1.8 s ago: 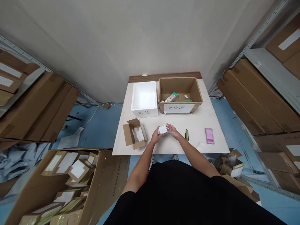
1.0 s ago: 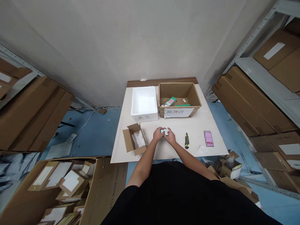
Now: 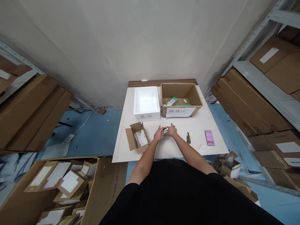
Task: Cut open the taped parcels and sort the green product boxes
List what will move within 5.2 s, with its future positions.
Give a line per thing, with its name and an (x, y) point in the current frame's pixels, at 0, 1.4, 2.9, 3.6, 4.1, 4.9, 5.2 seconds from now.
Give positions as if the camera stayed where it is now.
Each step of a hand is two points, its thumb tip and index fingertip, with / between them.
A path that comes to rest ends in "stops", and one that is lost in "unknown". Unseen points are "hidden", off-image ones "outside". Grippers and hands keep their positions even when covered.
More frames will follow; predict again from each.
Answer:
cream-colored bottle: (165, 131) (170, 111) (166, 116) (166, 129) (164, 134) hidden hidden
left hand: (166, 138)/(165, 128) (173, 105)/(159, 89) (167, 112)/(165, 102) (167, 132)/(168, 123) (162, 131)/(161, 128) (164, 138)/(164, 134) (163, 138)/(164, 134)
right hand: (164, 134)/(166, 130) (167, 122)/(175, 103) (169, 129)/(169, 117) (169, 128)/(170, 136) (168, 130)/(169, 136) (168, 137)/(167, 134) (167, 137)/(167, 135)

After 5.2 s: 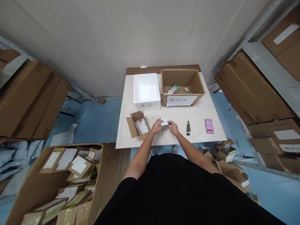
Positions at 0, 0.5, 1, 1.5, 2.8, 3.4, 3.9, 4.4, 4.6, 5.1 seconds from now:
green product box with white lid: (164, 124) (164, 124) (165, 111) (180, 85) (183, 90) stops
small open carton with white packing: (140, 126) (140, 126) (140, 126) (140, 126) (141, 125) (159, 126) (212, 126) (257, 163) hidden hidden
left hand: (163, 126)/(164, 123) (165, 127)/(162, 120) (164, 115)/(161, 110) (180, 85)/(178, 78) (144, 140)/(142, 136) (158, 139)/(159, 137) (205, 138)/(207, 138) (246, 158)/(255, 154) (239, 149)/(248, 144) (167, 133)/(166, 125)
right hand: (167, 125)/(167, 123) (165, 127)/(167, 123) (165, 114)/(167, 111) (183, 82)/(184, 79) (148, 138)/(146, 130) (164, 138)/(163, 136) (211, 141)/(210, 138) (255, 168)/(261, 166) (248, 154)/(255, 149) (174, 130)/(172, 122)

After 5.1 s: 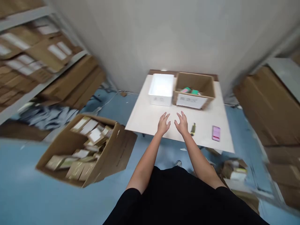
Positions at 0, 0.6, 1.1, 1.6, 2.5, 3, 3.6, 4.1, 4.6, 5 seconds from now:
taped brown parcel with white label: (75, 170) (75, 170) (75, 170) (80, 166) (114, 116) (161, 113) (154, 110) (164, 114) (171, 118) (171, 118)
black and yellow utility knife: (193, 129) (193, 129) (193, 129) (193, 129) (193, 129) (193, 129) (193, 129) (193, 129) (182, 120) (172, 112)
left hand: (169, 122)/(170, 114) (80, 156)/(73, 153) (86, 169)/(82, 172) (84, 168)/(78, 172) (114, 122)/(110, 118) (157, 121)/(155, 117) (157, 121)/(160, 117) (161, 119)/(160, 110) (166, 123)/(168, 113) (169, 123)/(168, 112)
right hand: (176, 121)/(176, 114) (88, 142)/(81, 138) (88, 154)/(83, 152) (88, 161)/(84, 158) (124, 119)/(124, 111) (165, 122)/(167, 117) (163, 123)/(165, 119) (184, 121)/(186, 116) unknown

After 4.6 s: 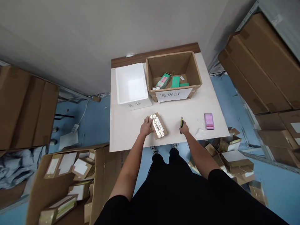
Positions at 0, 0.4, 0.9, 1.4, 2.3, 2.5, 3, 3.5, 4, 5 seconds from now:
black and yellow utility knife: (172, 121) (158, 118) (158, 120) (158, 121) (175, 132) (176, 124) (168, 119) (172, 129) (173, 134) (171, 131)
left hand: (154, 132)/(152, 119) (157, 132)/(151, 118) (159, 130)/(152, 118) (159, 130)/(152, 118) (159, 129)/(153, 118) (160, 133)/(164, 127) (159, 133)/(163, 127) (159, 134)/(161, 125) (160, 134)/(161, 125) (160, 127)/(159, 119)

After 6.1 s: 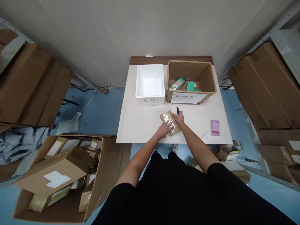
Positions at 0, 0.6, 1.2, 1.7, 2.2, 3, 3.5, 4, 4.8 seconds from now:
taped brown parcel with white label: (170, 123) (162, 124) (162, 123) (162, 123) (162, 124) (156, 120) (159, 120) (156, 122) (157, 123)
black and yellow utility knife: (178, 111) (175, 117) (178, 129) (180, 133) (178, 128) (170, 122) (170, 121) (164, 120) (156, 118)
left hand: (166, 133)/(173, 127) (170, 130)/(169, 124) (169, 129)/(168, 123) (169, 130)/(168, 123) (165, 132)/(166, 120) (153, 121)/(150, 116) (157, 126)/(158, 124) (155, 128)/(153, 117) (156, 128)/(154, 117)
right hand: (172, 114)/(177, 113) (173, 118)/(175, 117) (176, 126)/(177, 128) (177, 132)/(180, 133) (176, 127)/(178, 128) (166, 121)/(168, 122) (166, 121)/(167, 121) unknown

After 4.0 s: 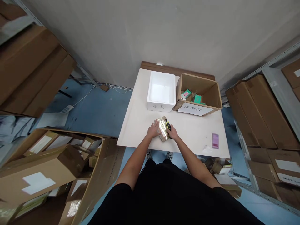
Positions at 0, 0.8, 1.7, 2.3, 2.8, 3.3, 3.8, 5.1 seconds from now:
taped brown parcel with white label: (163, 128) (163, 129) (164, 128) (169, 130) stops
black and yellow utility knife: (172, 127) (163, 124) (170, 135) (183, 130) (180, 125) (181, 135) (183, 139) (180, 132)
left hand: (162, 133)/(160, 122) (162, 133)/(161, 122) (162, 133)/(159, 122) (169, 134)/(162, 126) (170, 134)/(169, 126) (170, 134)/(169, 126) (170, 134)/(168, 127) (165, 135)/(171, 128)

